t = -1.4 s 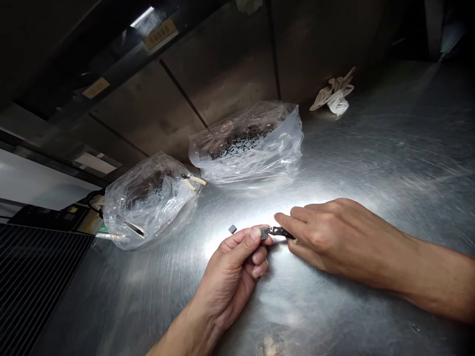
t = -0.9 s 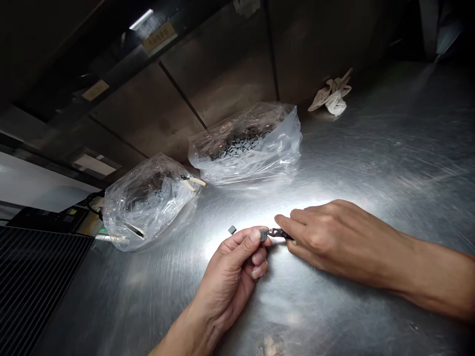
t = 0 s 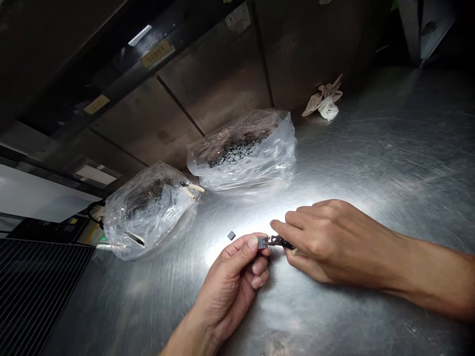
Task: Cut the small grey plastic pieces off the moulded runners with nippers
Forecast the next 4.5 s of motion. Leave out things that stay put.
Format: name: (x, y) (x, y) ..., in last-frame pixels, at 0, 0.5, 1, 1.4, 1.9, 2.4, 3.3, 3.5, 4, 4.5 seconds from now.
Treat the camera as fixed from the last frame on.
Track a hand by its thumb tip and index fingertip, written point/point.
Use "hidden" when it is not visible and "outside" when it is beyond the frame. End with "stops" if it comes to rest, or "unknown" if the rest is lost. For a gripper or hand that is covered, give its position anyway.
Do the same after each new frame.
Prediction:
metal nippers: (279, 241) (276, 243) (276, 245) (275, 245) (278, 251) (277, 250) (282, 227) (282, 231) (281, 236) (282, 246)
left hand: (259, 238)/(267, 242) (260, 242)/(267, 243) (260, 242)/(266, 245) (260, 242)/(264, 245) (259, 240)/(265, 242) (259, 241)/(266, 242) (259, 241)/(266, 240) (257, 240)/(260, 235) (257, 242)/(257, 233) (263, 243)/(267, 239)
right hand: (290, 242)/(289, 242) (287, 243)/(285, 245) (289, 245)/(286, 247) (289, 244)/(286, 248) (291, 253)/(290, 254) (289, 251)/(289, 253) (294, 231)/(294, 235) (292, 234)/(291, 236) (292, 240)/(294, 241) (290, 249)/(292, 248)

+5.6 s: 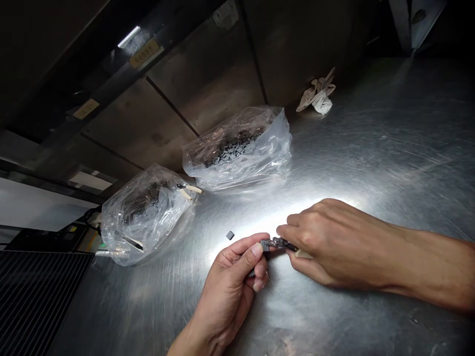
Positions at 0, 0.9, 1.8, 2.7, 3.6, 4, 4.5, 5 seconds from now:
metal nippers: (283, 243) (282, 243) (281, 240) (281, 229) (281, 230) (280, 234) stops
small grey plastic piece: (230, 235) (230, 235) (230, 235) (228, 240) (261, 234) (262, 236) (263, 238) (263, 240)
left hand: (263, 244)/(270, 239) (264, 244)/(272, 240) (265, 245)/(269, 237) (230, 242)/(225, 237) (258, 234)/(264, 221) (262, 235)/(269, 229) (262, 237)/(269, 232) (263, 238)/(269, 233)
right hand: (297, 245)/(296, 247) (296, 243)/(297, 247) (296, 240)/(297, 246) (297, 232)/(301, 235) (288, 233)/(291, 232) (290, 236)/(293, 237) (296, 231)/(295, 237) (296, 233)/(295, 239)

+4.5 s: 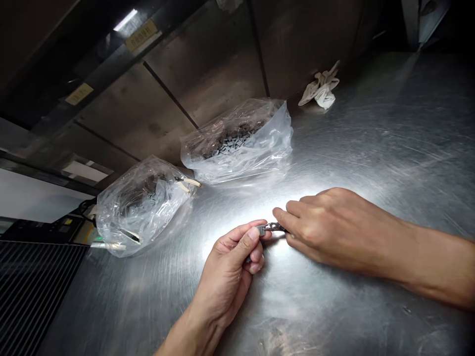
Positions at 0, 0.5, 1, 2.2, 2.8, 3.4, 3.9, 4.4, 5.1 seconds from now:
metal nippers: (278, 227) (277, 229) (277, 231) (274, 233) (276, 237) (273, 237) (275, 227) (276, 232) (276, 235)
right hand: (294, 224)/(293, 230) (294, 226)/(293, 232) (284, 233)/(287, 231) (291, 230)/(290, 234) (288, 241)/(288, 237) (285, 234)/(286, 237) (282, 230)/(288, 233) (286, 236)/(289, 233) (289, 237)/(291, 237)

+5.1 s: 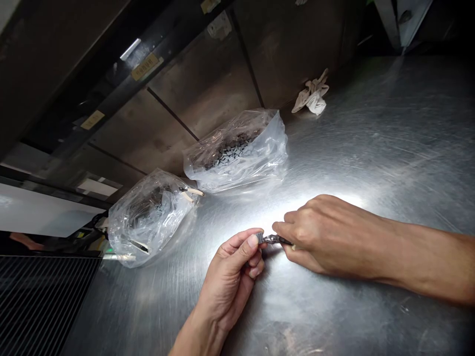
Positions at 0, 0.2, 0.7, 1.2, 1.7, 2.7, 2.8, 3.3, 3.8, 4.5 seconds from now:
metal nippers: (276, 239) (276, 240) (277, 226) (281, 221) (283, 224) (275, 243) (275, 244) (275, 245) (275, 245) (276, 249)
left hand: (259, 238)/(262, 232) (260, 238)/(263, 233) (258, 235)/(263, 232) (254, 235)/(255, 225) (250, 235)/(260, 233) (257, 235)/(265, 231) (257, 235)/(265, 231) (258, 235)/(265, 230) (258, 236)/(265, 232) (260, 237)/(267, 235)
right hand: (289, 241)/(291, 241) (290, 241)/(292, 243) (285, 229)/(293, 231) (286, 222)/(291, 224) (286, 225)/(291, 227) (281, 245)/(283, 247) (281, 245)/(283, 245) (282, 247)/(286, 249) (283, 247)/(287, 249) (286, 250)/(285, 251)

